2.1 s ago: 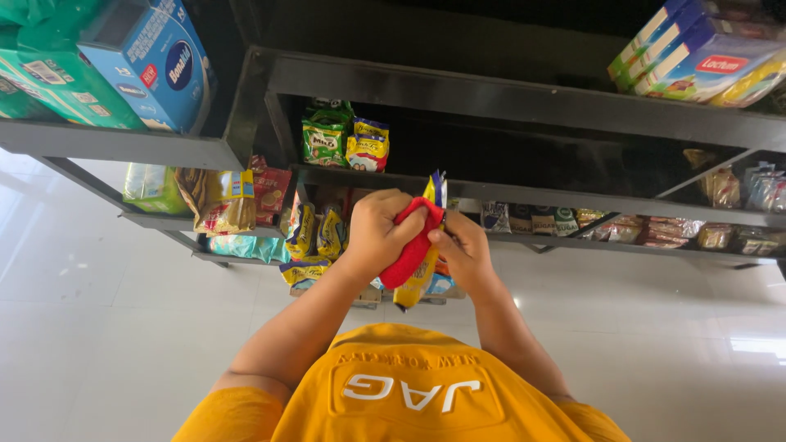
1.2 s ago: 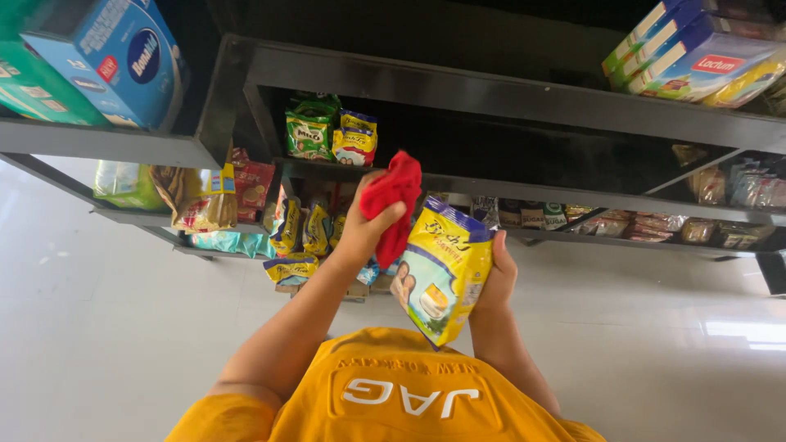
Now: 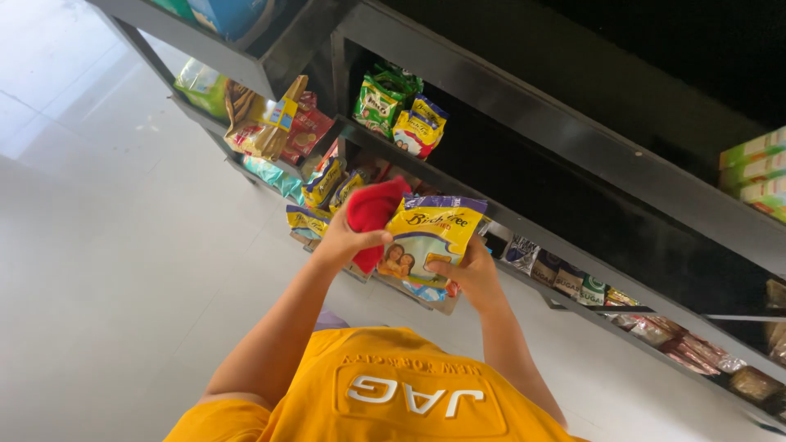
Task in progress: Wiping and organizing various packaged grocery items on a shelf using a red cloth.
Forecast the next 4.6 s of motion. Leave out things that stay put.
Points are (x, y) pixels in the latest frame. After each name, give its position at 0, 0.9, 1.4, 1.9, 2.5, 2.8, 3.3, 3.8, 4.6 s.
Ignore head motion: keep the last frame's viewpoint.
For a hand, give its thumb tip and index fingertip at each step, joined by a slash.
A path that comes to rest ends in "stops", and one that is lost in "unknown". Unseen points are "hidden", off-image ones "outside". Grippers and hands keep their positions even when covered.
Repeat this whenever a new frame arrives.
red cloth: (372, 215) (350, 211) (293, 186) (338, 163) (378, 131) (389, 130) (388, 132) (391, 130) (394, 137)
yellow Birch Tree milk pouch: (430, 241) (397, 234) (373, 191) (388, 142) (413, 114) (422, 113) (421, 117) (425, 114) (425, 125)
yellow and red milk pouch: (416, 134) (416, 134) (416, 134) (416, 134) (416, 134) (416, 134) (433, 95) (422, 85) (422, 85)
left hand: (388, 238)/(384, 190) (367, 217)/(360, 200) (292, 137)/(305, 165) (375, 145)/(379, 134) (404, 112)/(401, 102) (412, 112)/(407, 101) (411, 115)/(410, 102) (413, 113)/(413, 95) (414, 120)/(415, 110)
right hand: (429, 267)/(440, 235) (400, 252)/(407, 220) (375, 207)/(385, 181) (390, 153)/(408, 146) (439, 138)/(462, 131) (437, 128)/(451, 122) (434, 121)/(453, 109) (442, 139)/(454, 111) (422, 137)/(453, 121)

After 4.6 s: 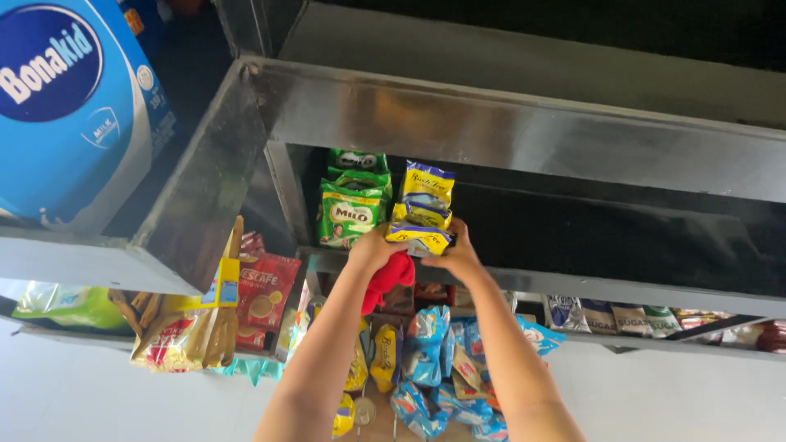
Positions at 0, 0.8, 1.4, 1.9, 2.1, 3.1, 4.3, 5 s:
red cloth: (389, 279) (389, 279) (394, 281) (399, 303) (401, 312) (304, 427) (393, 415) outside
yellow Birch Tree milk pouch: (419, 239) (419, 242) (413, 241) (418, 224) (412, 218) (399, 220) stops
yellow Birch Tree milk pouch: (386, 356) (386, 356) (386, 356) (386, 356) (386, 356) (386, 356) (480, 401) outside
left hand: (406, 244)/(399, 229) (408, 247)/(399, 236) (396, 246)/(381, 223) (407, 265)/(386, 238) (408, 275)/(390, 248) (283, 416)/(305, 404) (395, 402)/(437, 369) outside
right hand: (426, 259)/(454, 218) (430, 207)/(438, 200) (410, 265)/(430, 241) (419, 232)/(433, 234) (414, 226)/(431, 231) (377, 338)/(384, 337) (565, 366)/(536, 352) outside

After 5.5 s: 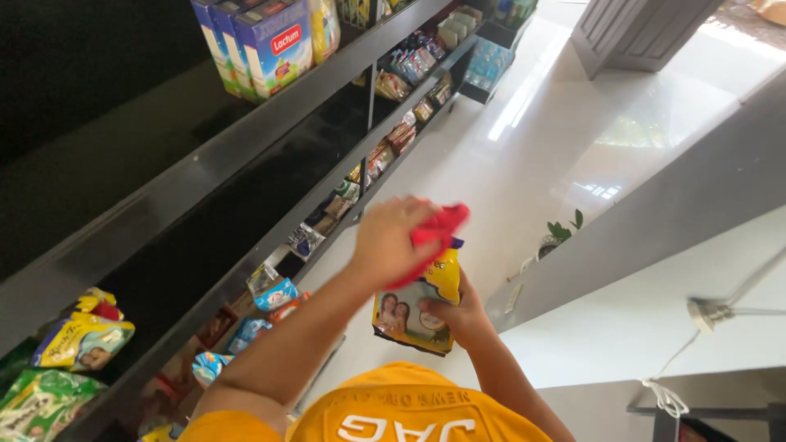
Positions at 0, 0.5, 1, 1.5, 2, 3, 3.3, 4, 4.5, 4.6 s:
red cloth: (432, 236) (419, 238) (207, 282) (155, 425) outside outside outside outside outside outside
yellow Birch Tree milk pouch: (418, 301) (410, 312) (325, 308) (223, 406) outside outside outside outside outside outside
left hand: (442, 243)/(439, 211) (433, 280)/(433, 239) (201, 270)/(190, 259) (165, 402)/(128, 393) outside outside outside outside outside outside
right hand: (423, 306)/(433, 261) (401, 277)/(411, 227) (345, 322)/(334, 261) (233, 384)/(205, 346) (171, 431)/(157, 440) (151, 383)/(140, 401) (147, 371)/(141, 394) outside outside outside

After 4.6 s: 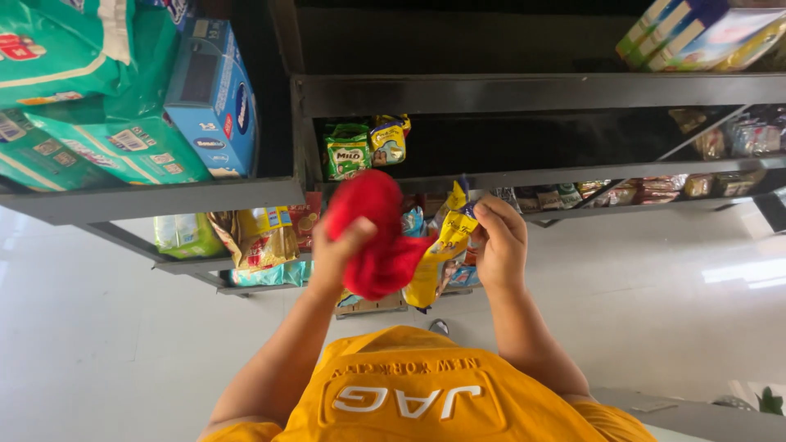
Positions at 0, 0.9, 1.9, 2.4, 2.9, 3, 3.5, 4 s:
red cloth: (375, 236) (479, 167) (504, 192) (474, 182) (479, 185) (471, 175) (563, 201) (445, 148)
yellow Birch Tree milk pouch: (442, 249) (522, 267) (555, 224) (521, 214) (524, 213) (525, 209) (482, 186) (522, 209)
left hand: (383, 241)/(381, 211) (485, 164)/(471, 134) (531, 225)/(533, 187) (500, 212)/(493, 173) (499, 214)/(497, 166) (479, 189)/(471, 155) (570, 245)/(585, 204) (458, 150)/(434, 125)
right hand: (483, 210)/(477, 207) (579, 237)/(560, 225) (583, 208)/(587, 187) (569, 196)/(567, 186) (582, 190)/(575, 191) (590, 186)/(581, 184) (572, 194)/(554, 181) (577, 179)/(567, 181)

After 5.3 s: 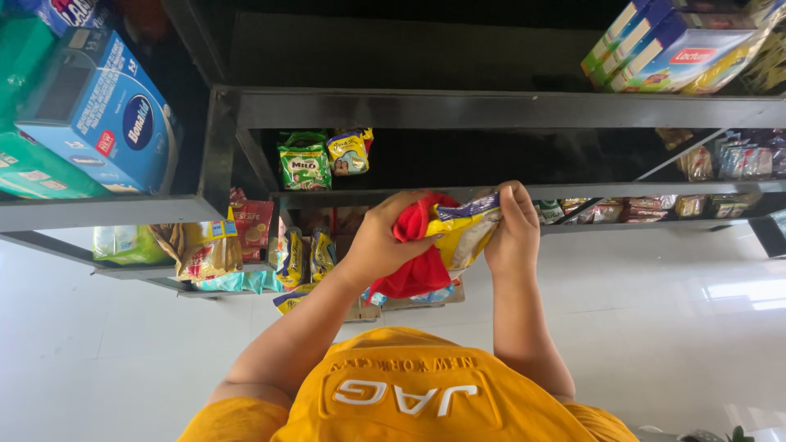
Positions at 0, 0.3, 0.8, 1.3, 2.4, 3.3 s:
red cloth: (415, 252) (402, 257) (379, 222) (431, 246) (412, 236) (466, 276)
yellow Birch Tree milk pouch: (464, 233) (454, 241) (450, 244) (471, 246) (463, 198) hidden
left hand: (435, 244)/(430, 195) (430, 236)/(426, 201) (374, 181)/(372, 190) (447, 220)/(433, 214) (426, 229)/(415, 196) (502, 237)/(501, 210)
right hand: (510, 189)/(500, 196) (457, 210)/(475, 187) (467, 211)/(470, 212) (480, 223)/(482, 221) (495, 188)/(489, 210) (471, 244)/(477, 225)

